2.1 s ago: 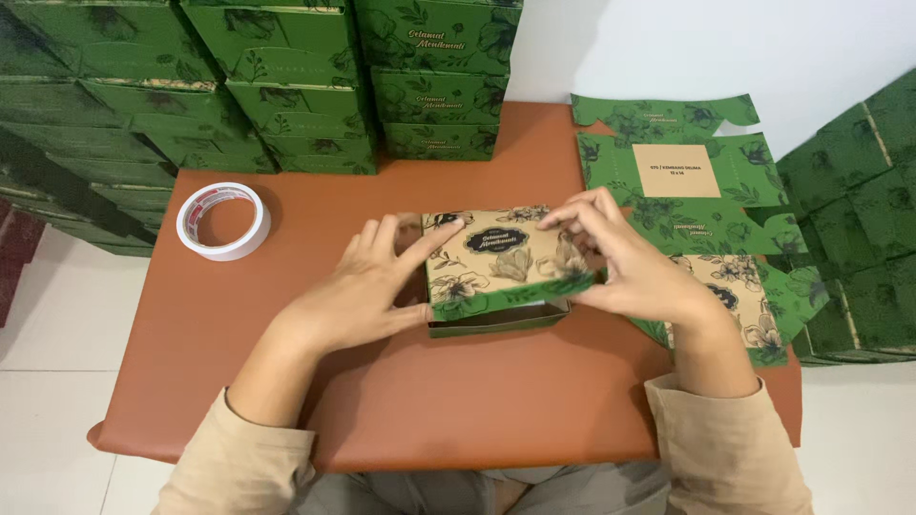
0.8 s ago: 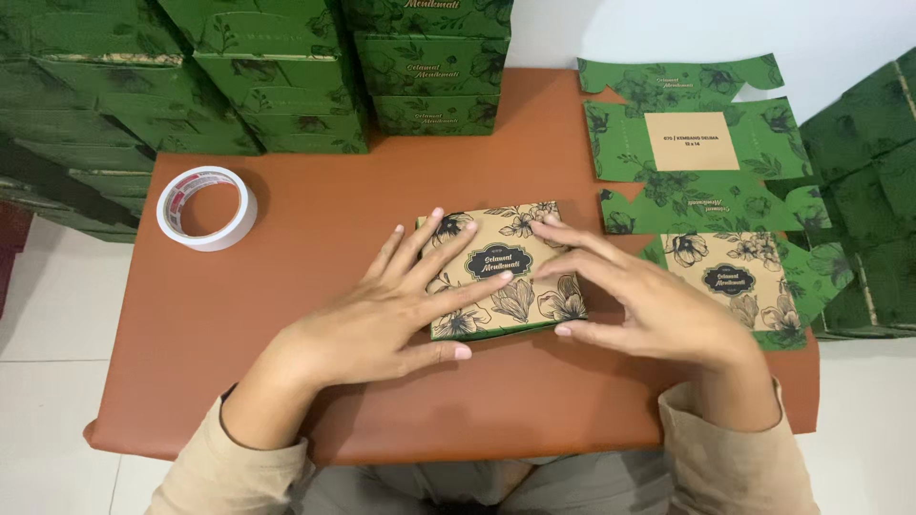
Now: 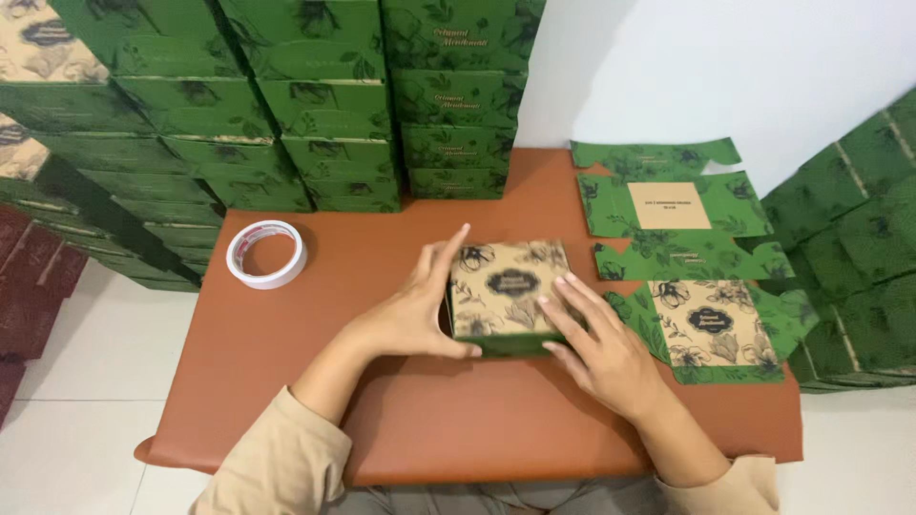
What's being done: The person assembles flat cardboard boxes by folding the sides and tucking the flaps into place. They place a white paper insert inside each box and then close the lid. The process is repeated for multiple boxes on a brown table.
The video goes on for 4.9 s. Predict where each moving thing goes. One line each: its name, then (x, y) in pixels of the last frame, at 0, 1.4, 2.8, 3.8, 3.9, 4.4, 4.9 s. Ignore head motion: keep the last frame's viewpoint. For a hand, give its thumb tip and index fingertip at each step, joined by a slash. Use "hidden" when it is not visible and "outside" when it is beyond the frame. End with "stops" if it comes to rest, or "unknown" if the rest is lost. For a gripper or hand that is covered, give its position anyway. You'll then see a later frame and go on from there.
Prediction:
green box with tan floral lid: (510, 295) (564, 163) stops
flat green and tan cardboard box blank: (684, 260) (684, 260) (492, 476) (494, 388) (493, 382) (503, 331) (496, 311)
left hand: (476, 363)/(467, 228) (460, 287)/(454, 225) (378, 478)/(239, 422) (382, 433)/(411, 388) (398, 429)/(407, 379) (417, 356)/(401, 348) (432, 353)/(393, 302)
right hand: (545, 343)/(537, 301) (582, 206)/(617, 141) (631, 442)/(608, 437) (594, 514)/(569, 446) (600, 467)/(566, 440) (604, 359)/(613, 344) (580, 348)/(585, 309)

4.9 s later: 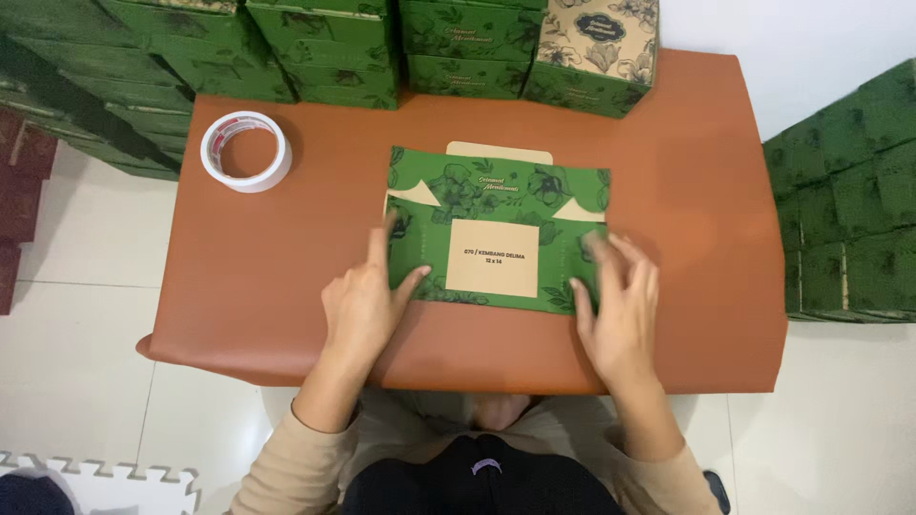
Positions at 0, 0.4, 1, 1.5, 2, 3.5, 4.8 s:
flat green and tan cardboard box blank: (495, 233) (495, 231) (508, 243) (492, 295) (499, 279) (473, 314) (498, 285)
left hand: (424, 274)/(385, 218) (402, 266)/(409, 233) (401, 281)/(350, 222) (431, 413)/(443, 379) (419, 352)/(403, 364) outside/(415, 460) (388, 404)/(376, 325)
right hand: (577, 279)/(589, 241) (465, 332)/(460, 289) (542, 201)/(542, 160) (501, 396)/(497, 387) (543, 358)/(545, 334) (597, 451)/(543, 400) (500, 395)/(475, 377)

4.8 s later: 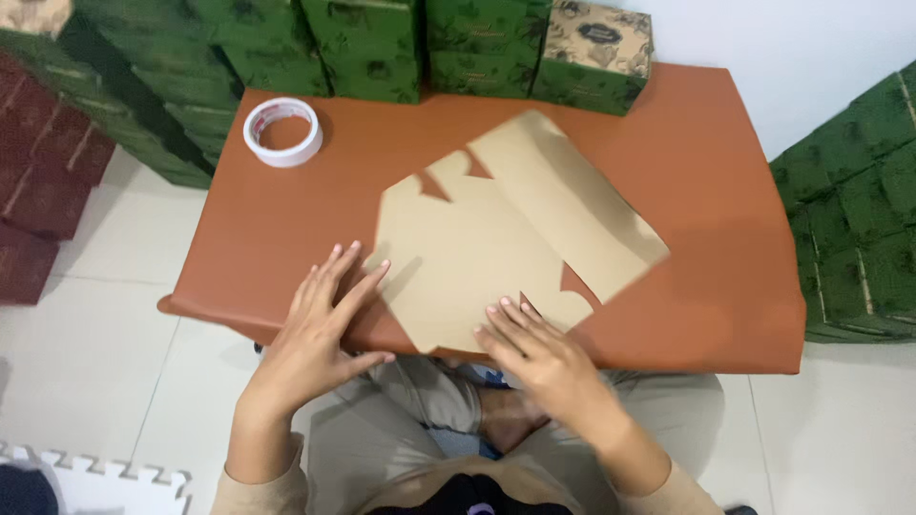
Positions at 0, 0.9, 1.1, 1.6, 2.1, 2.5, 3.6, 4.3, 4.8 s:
flat green and tan cardboard box blank: (504, 236) (481, 212) (481, 209) (477, 222) (469, 221) (467, 221) (485, 251) (485, 234) (489, 230)
left hand: (392, 358)/(385, 267) (462, 367)/(464, 317) (454, 356)/(453, 293) (440, 368)/(406, 243) (445, 356)/(442, 343) (445, 323)/(433, 318) (383, 320)/(425, 309) (415, 265)/(401, 260) (407, 257)/(401, 232)
right hand: (505, 352)/(480, 333) (507, 355)/(512, 326) (516, 352)/(523, 320) (524, 367)/(553, 264) (514, 354)/(512, 338) (521, 343)/(498, 324) (514, 342)/(487, 334) (506, 234)/(499, 199) (438, 336)/(459, 266)

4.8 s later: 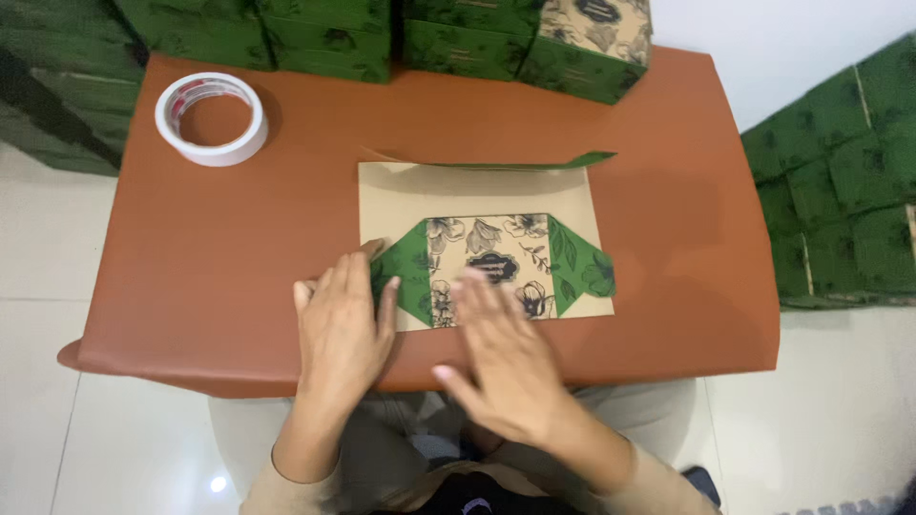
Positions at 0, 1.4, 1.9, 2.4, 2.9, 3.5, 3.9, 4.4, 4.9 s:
flat green and tan cardboard box blank: (487, 243) (483, 276) (502, 284) (495, 275) (493, 282) (491, 280) (488, 281) (485, 271) (491, 277)
left hand: (393, 279)/(382, 247) (393, 419)/(396, 337) (426, 371)/(422, 361) (418, 309)/(389, 297) (398, 313)/(394, 273) (404, 366)/(415, 357) (398, 387)/(412, 385) (417, 383)/(408, 380) (410, 385)/(421, 372)
right hand: (434, 366)/(453, 285) (515, 430)/(504, 383) (504, 371)/(498, 349) (490, 403)/(492, 341) (399, 396)/(393, 347) (567, 364)/(536, 341) (533, 311)/(565, 256) (518, 374)/(503, 334) (634, 382)/(606, 316)

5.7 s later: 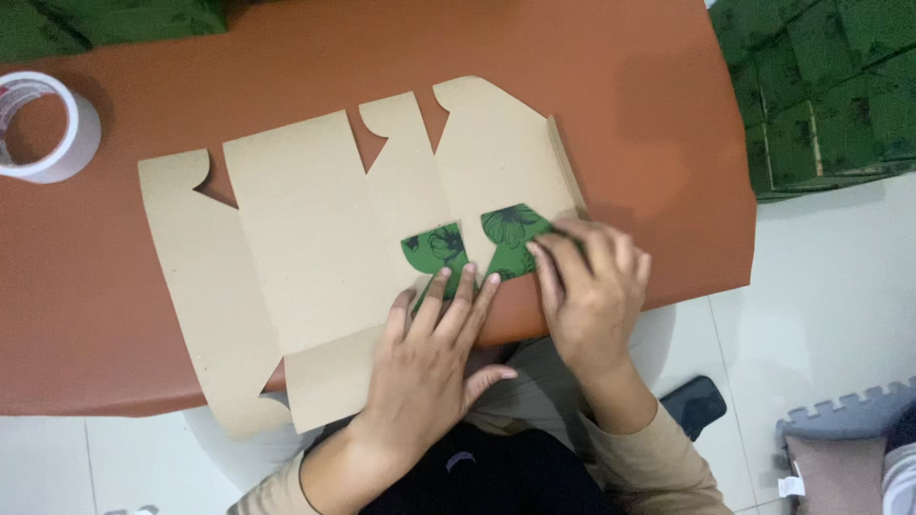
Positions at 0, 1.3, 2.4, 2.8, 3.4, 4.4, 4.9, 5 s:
flat green and tan cardboard box blank: (384, 250) (430, 244) (400, 316) (393, 259) (393, 252) (400, 244) (394, 241) (392, 242)
left hand: (517, 375)/(496, 276) (169, 379)/(214, 320) (440, 439)/(449, 394) (425, 393)/(440, 329) (461, 389)/(455, 307) (453, 381)/(478, 305) (444, 305)/(429, 281) (441, 291)/(404, 241)
right hand: (530, 244)/(538, 240) (671, 131)/(616, 149) (541, 433)/(517, 424) (558, 314)/(548, 300) (576, 281)/(581, 243) (565, 304)/(578, 252) (535, 289)/(548, 284) (532, 281)/(554, 278)

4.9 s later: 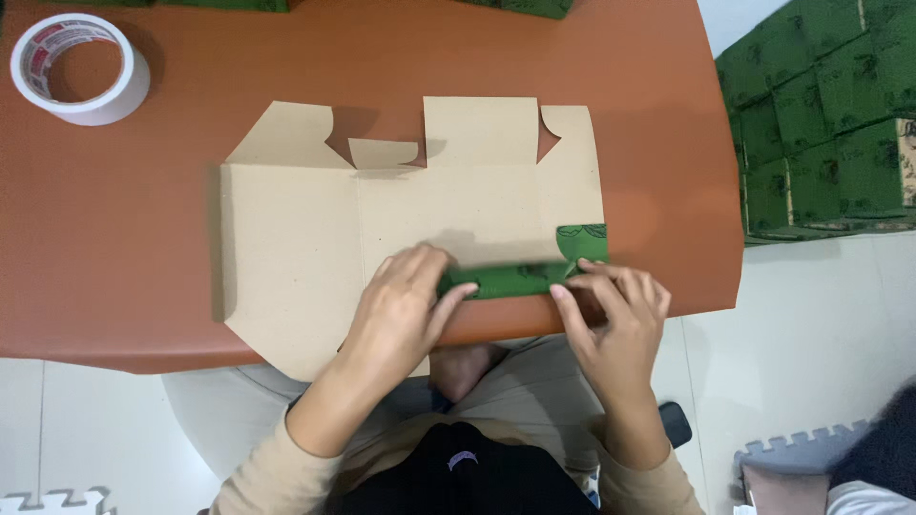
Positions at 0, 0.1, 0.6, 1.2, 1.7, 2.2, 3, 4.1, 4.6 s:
flat green and tan cardboard box blank: (426, 229) (425, 230) (425, 228) (422, 234) (419, 231) (416, 231) (407, 232) (412, 242) (448, 236)
left hand: (468, 293)/(457, 269) (468, 280)/(442, 227) (436, 267)/(452, 259) (350, 371)/(362, 314) (362, 295)/(345, 287) (335, 286)/(366, 264) (262, 355)/(273, 307) (190, 276)/(234, 245) (244, 213)/(202, 160)
right hand: (551, 289)/(564, 285) (547, 282)/(569, 281) (508, 328)/(480, 291) (410, 344)/(397, 320) (421, 310)/(429, 285) (379, 334)/(350, 298) (334, 355)/(327, 311) (243, 355)/(210, 295) (628, 312)/(628, 263)

